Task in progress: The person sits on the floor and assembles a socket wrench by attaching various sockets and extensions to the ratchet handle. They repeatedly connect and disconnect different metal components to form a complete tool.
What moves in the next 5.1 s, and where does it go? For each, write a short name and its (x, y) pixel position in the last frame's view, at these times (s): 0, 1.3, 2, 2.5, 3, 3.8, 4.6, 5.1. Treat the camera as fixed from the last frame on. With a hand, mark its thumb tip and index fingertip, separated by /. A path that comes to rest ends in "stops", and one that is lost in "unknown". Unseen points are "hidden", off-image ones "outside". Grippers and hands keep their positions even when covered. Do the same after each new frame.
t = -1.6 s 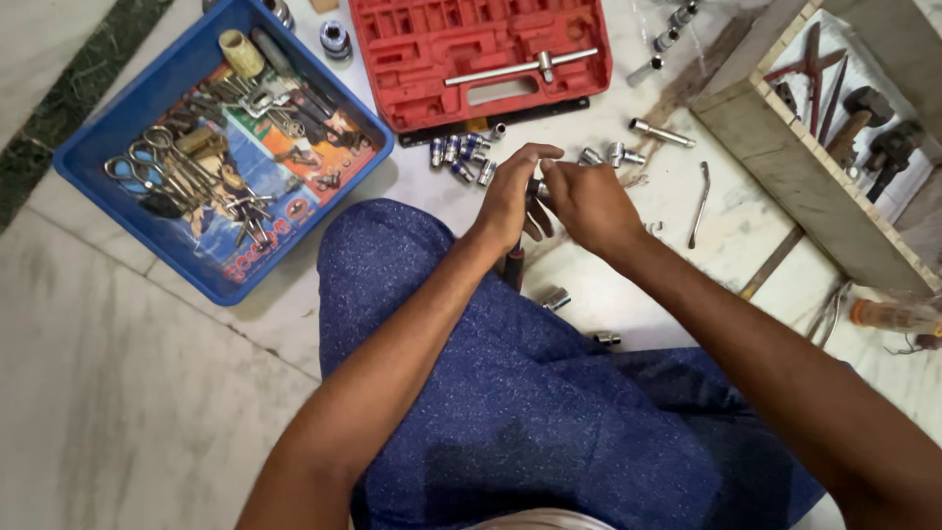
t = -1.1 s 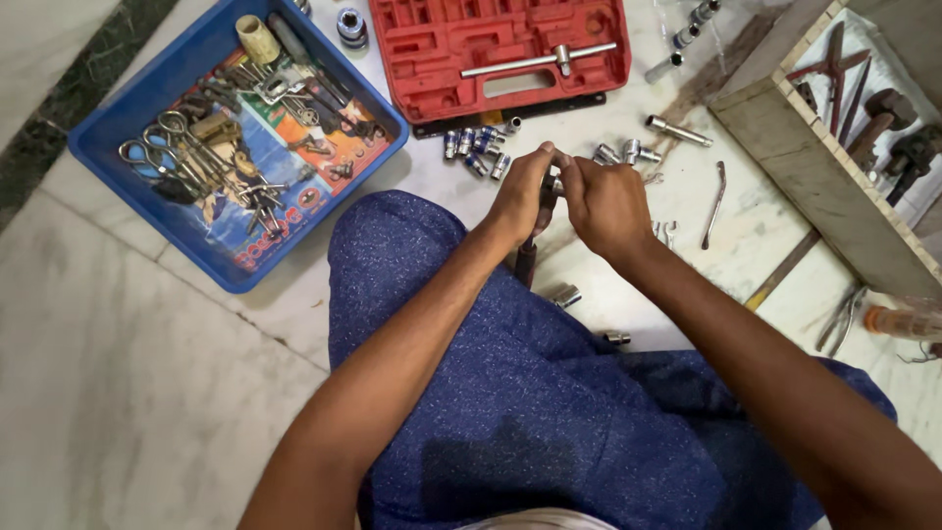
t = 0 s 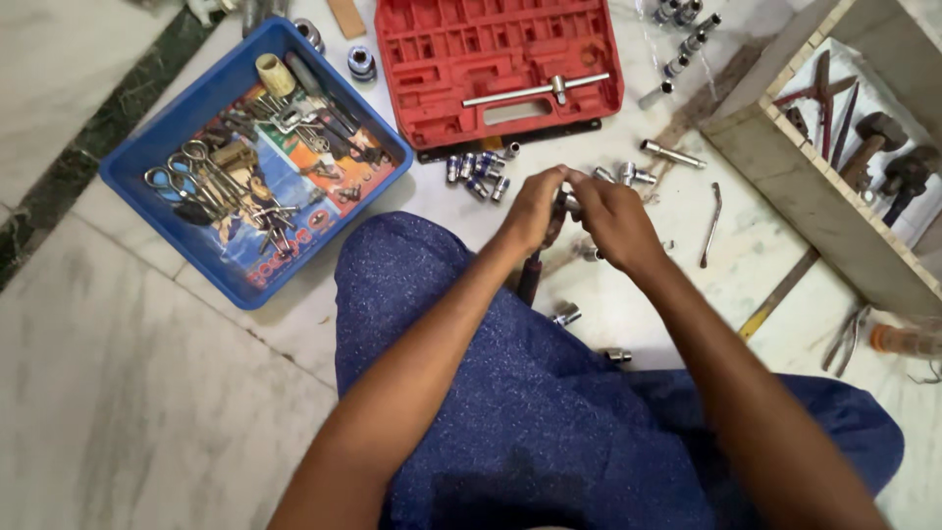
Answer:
small chrome socket: (571, 202) (623, 246) (659, 250) stops
chrome socket: (586, 252) (586, 252) (593, 255) (585, 207) (592, 213) (611, 213) (598, 221) (593, 217)
left hand: (559, 165)/(580, 191) (550, 154)/(588, 183) (555, 157)/(589, 186) (575, 170)/(604, 196) (583, 177)/(610, 202) (578, 171)/(609, 196) (581, 172)/(611, 197) (581, 190)/(603, 194)
right hand: (578, 178)/(573, 202) (632, 253)/(626, 243) (591, 263)/(594, 245) (589, 221)/(605, 203) (595, 226)/(604, 210) (607, 220)/(629, 205) (589, 231)/(596, 206) (588, 223)/(596, 203)

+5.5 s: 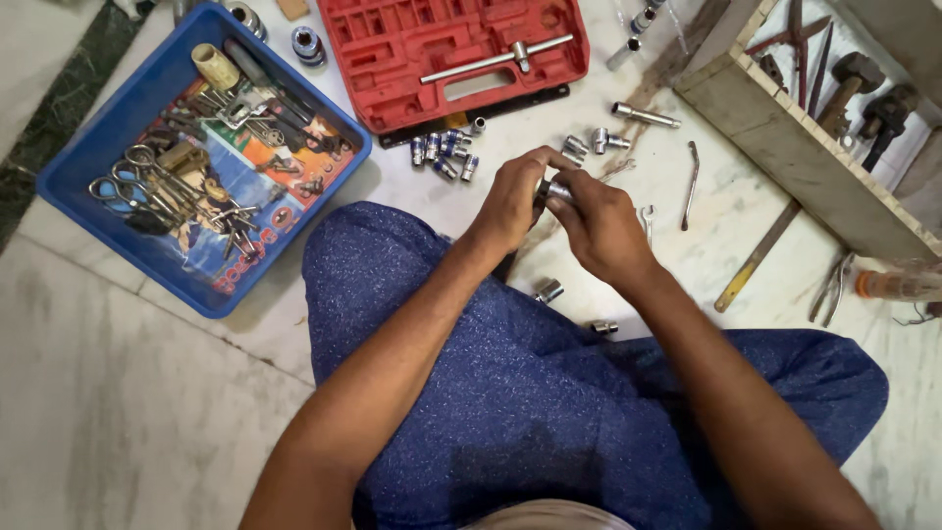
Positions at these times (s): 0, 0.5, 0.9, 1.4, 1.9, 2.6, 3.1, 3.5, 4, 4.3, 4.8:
chrome socket: (559, 191) (570, 204) (570, 201) (561, 189) (618, 259) (590, 252) stops
left hand: (536, 163)/(570, 174) (552, 171)/(578, 171) (553, 175)/(580, 167) (538, 157)/(573, 156) (536, 153)/(579, 154) (558, 170)/(591, 175) (484, 130)/(549, 149) (478, 128)/(543, 146) (484, 129)/(542, 156) (466, 128)/(521, 144) (505, 148)/(529, 149)
right hand: (553, 200)/(556, 176) (581, 171)/(563, 201) (573, 184)/(568, 181) (565, 163)/(571, 202) (630, 232)/(611, 264) (591, 246)/(586, 244) (593, 243)/(588, 244) (593, 244)/(588, 244) (588, 246)/(582, 245) (594, 242)/(586, 243) (588, 249)/(582, 244)

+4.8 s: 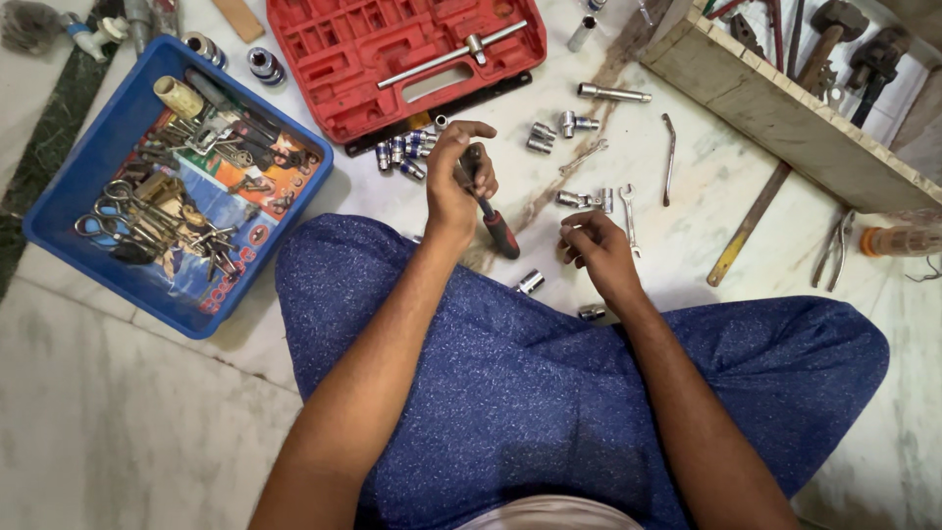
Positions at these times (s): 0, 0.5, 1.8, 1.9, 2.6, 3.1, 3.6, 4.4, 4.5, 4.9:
ratchet handle with red and black grip: (484, 202) (491, 205) (506, 211) (504, 210) (495, 204) (468, 217) (460, 186) (460, 179) stops
chrome socket: (568, 236) (570, 235) (526, 204) (527, 203) (526, 213) (536, 223) (562, 213) (544, 210) stops
left hand: (463, 138)/(489, 137) (479, 167)/(511, 148) (487, 158)/(535, 168) (482, 158)/(537, 171) (495, 173)/(525, 186) (506, 184)/(525, 191) (431, 127)/(477, 151) (433, 125)/(476, 149) (432, 125)/(475, 148) (424, 124)/(469, 147)
right hand: (569, 232)/(564, 227) (568, 230)/(564, 226) (515, 216)/(531, 191) (517, 214)/(530, 185) (515, 221)/(527, 195) (520, 229)/(519, 210) (555, 222)/(559, 206) (589, 214)/(597, 178) (587, 210)/(592, 192) (592, 203)/(599, 192)

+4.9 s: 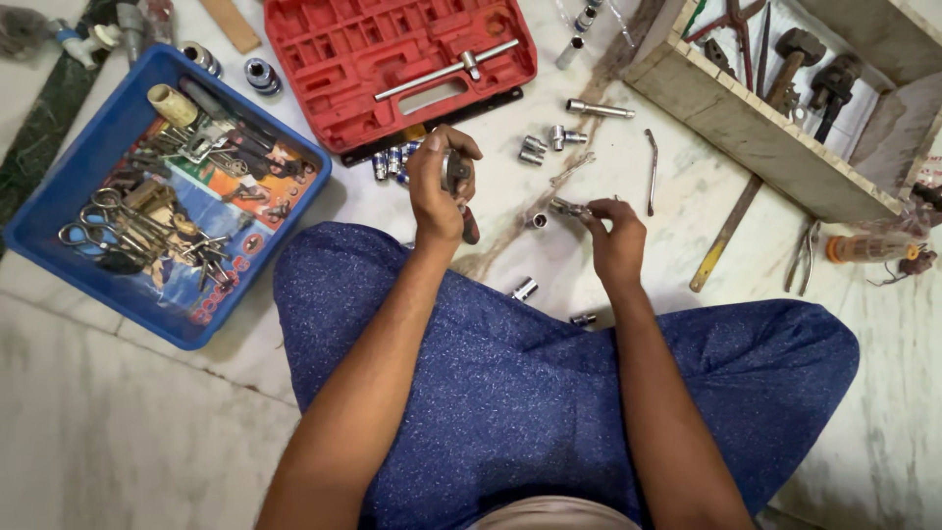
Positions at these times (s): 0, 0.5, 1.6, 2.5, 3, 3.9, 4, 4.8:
ratchet handle with red and black grip: (458, 191) (460, 190) (504, 208) (502, 210) (498, 207) (472, 192) stops
chrome socket: (537, 222) (537, 222) (537, 222) (537, 222) (537, 222) (537, 222) (537, 222) (563, 216)
chrome universal joint adapter: (571, 209) (583, 217) (566, 217) (532, 218) (525, 210) (520, 189) (523, 188) (544, 183)
left hand: (431, 136)/(473, 159) (430, 135)/(474, 158) (501, 175)/(529, 190) (512, 180)/(541, 180) (498, 177)/(532, 176) (500, 166)/(493, 177) (499, 162)/(492, 176) (501, 156)/(493, 168)
right hand: (585, 215)/(591, 204) (610, 207)/(590, 208) (555, 233)/(575, 217) (532, 235)/(542, 212) (520, 224)/(527, 201) (562, 232)/(579, 207) (564, 239)/(578, 214) (577, 223)/(562, 208)

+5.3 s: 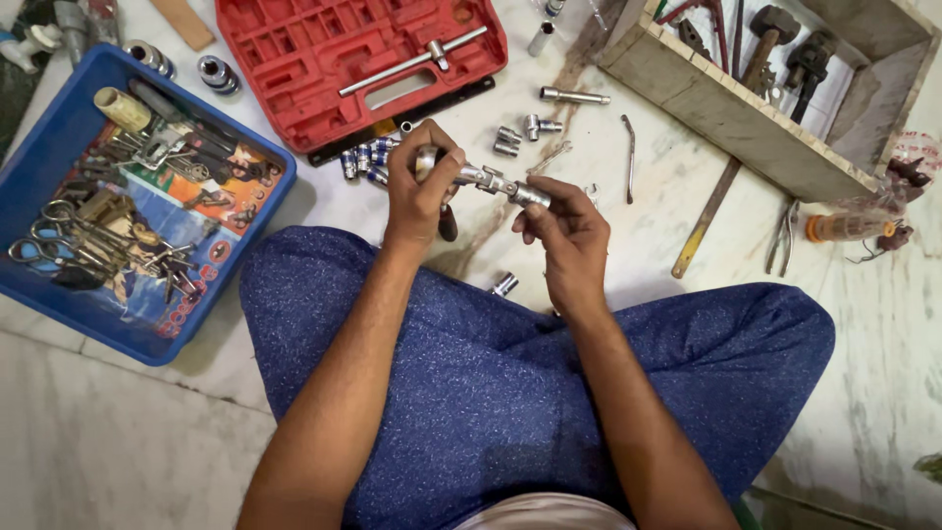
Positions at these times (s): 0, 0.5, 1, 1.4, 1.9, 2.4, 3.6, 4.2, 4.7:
ratchet handle with red and black grip: (434, 185) (437, 188) (446, 180) (421, 183) (455, 187) (457, 182) (494, 167) (494, 158) (492, 153)
chrome socket: (533, 196) (531, 196) (537, 207) (572, 228) hidden hidden hidden hidden hidden
chrome universal joint adapter: (487, 180) (488, 181) (501, 191) (541, 208) (546, 269) (539, 261) (557, 214) stops
left hand: (459, 155)/(454, 166) (467, 158)/(458, 167) (485, 166)/(471, 179) (423, 137)/(433, 162) (498, 184)/(481, 192) (437, 151)/(485, 169) (512, 182)/(502, 135) (505, 171)/(497, 122) (500, 166)/(491, 123)
right hand: (530, 207)/(530, 183) (524, 209)/(533, 179) (497, 208)/(507, 176) (541, 228)/(550, 202) (555, 281)/(537, 261) (550, 272)/(532, 261) (556, 232)/(559, 214) stops

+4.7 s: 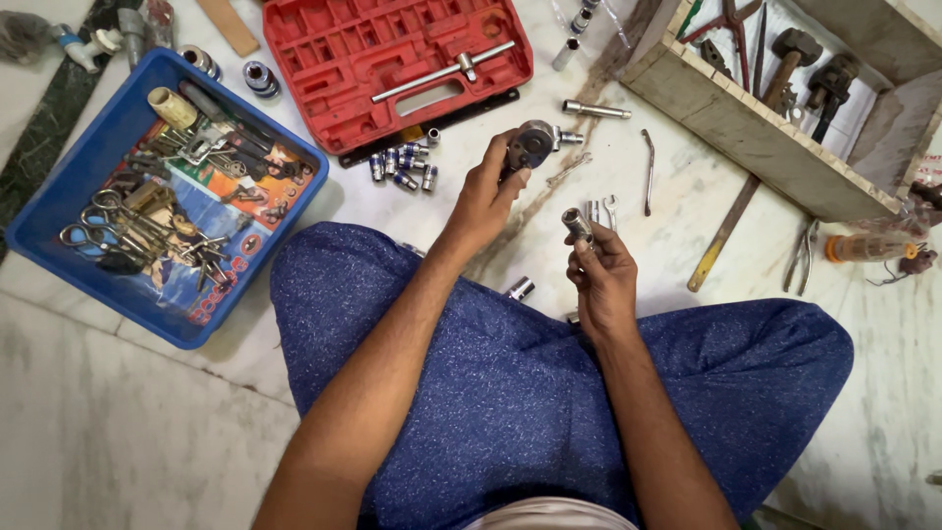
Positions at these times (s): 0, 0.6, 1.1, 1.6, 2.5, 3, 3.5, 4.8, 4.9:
ratchet handle with red and black grip: (518, 162) (524, 168) (522, 163) (521, 165) (521, 190) (517, 193) (509, 190) (500, 188) (499, 190)
chrome socket: hidden hidden hidden hidden (606, 251) (598, 246) (587, 245) (557, 220) (552, 222)
chrome universal joint adapter: (577, 225) (575, 224) (578, 220) (578, 219) (570, 219) (559, 211) (551, 213) (529, 204) (525, 209)
left hand: (526, 174)/(518, 134) (513, 171)/(517, 138) (518, 178)/(515, 132) (510, 171)/(520, 133) (529, 174)/(547, 184) (520, 181)/(541, 182) (517, 191)/(526, 177) (500, 169)/(507, 186) (501, 175)/(511, 187)
right hand: (576, 242)/(579, 223) (577, 241)/(580, 222) (580, 238)/(581, 220) (583, 234)/(577, 224) (570, 238)/(587, 216) (557, 230)/(576, 210) (549, 234)/(569, 213) (516, 216)/(523, 189) (511, 224)/(523, 199)

